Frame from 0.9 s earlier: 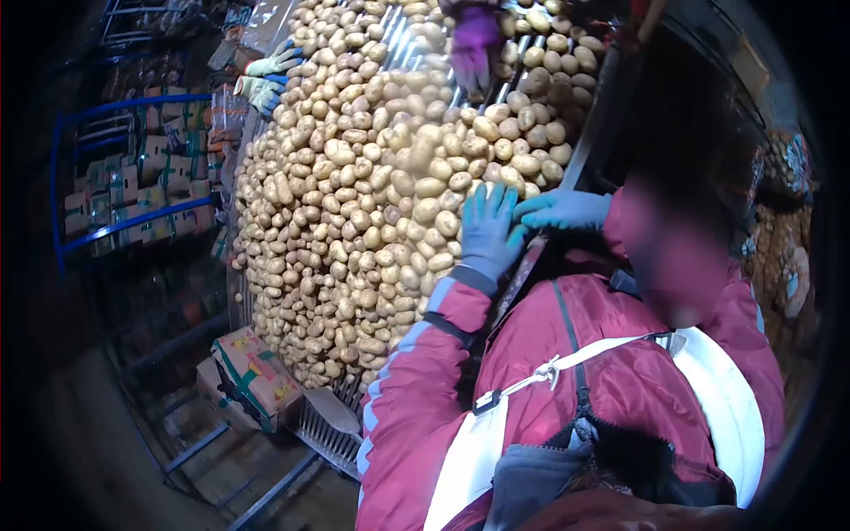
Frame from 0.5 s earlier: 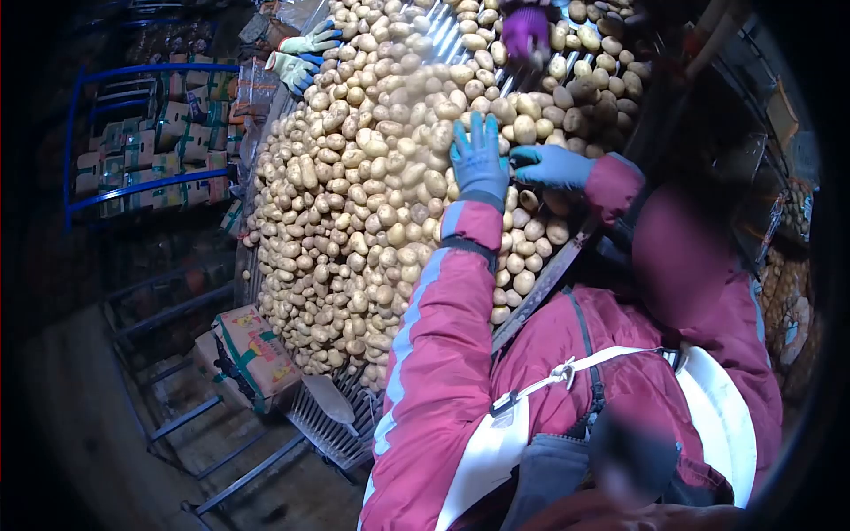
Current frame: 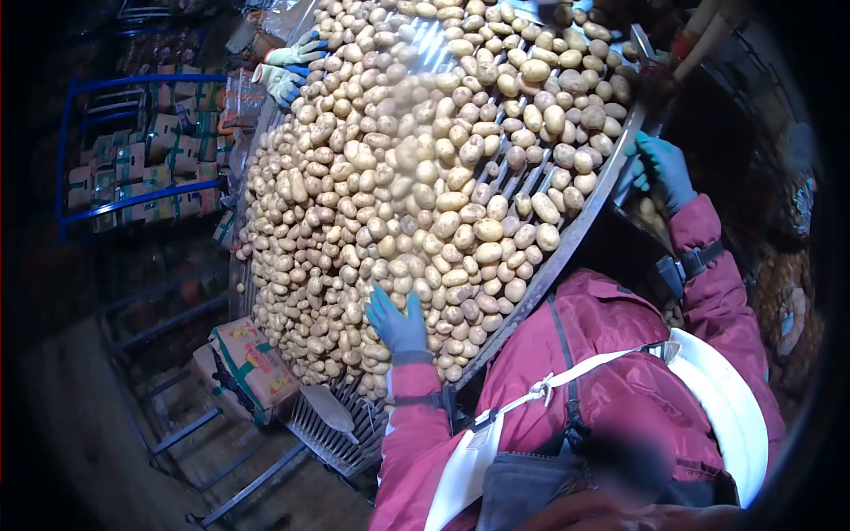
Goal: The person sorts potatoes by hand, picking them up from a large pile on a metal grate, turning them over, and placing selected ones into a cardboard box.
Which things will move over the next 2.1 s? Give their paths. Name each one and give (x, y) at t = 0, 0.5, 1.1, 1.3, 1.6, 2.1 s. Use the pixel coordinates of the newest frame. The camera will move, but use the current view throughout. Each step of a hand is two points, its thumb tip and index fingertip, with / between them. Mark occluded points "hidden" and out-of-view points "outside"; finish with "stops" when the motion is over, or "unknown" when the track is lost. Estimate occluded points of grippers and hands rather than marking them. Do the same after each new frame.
yellow oval potato: hidden hidden (488, 103) (493, 97) (482, 136) hidden
yellow oval potato: hidden hidden (513, 98) (521, 90) (510, 134) hidden
left hand: (418, 288)/(378, 277) (451, 241)/(406, 232) (505, 121)/(457, 96) (529, 102)/(489, 69) (364, 195)/(337, 194) (405, 156)/(385, 152)
right hand: (636, 137)/(627, 150) (639, 115)/(645, 103) (615, 99)/(632, 78) (619, 99)/(633, 78) (618, 102)/(632, 80) (611, 104)/(631, 82)

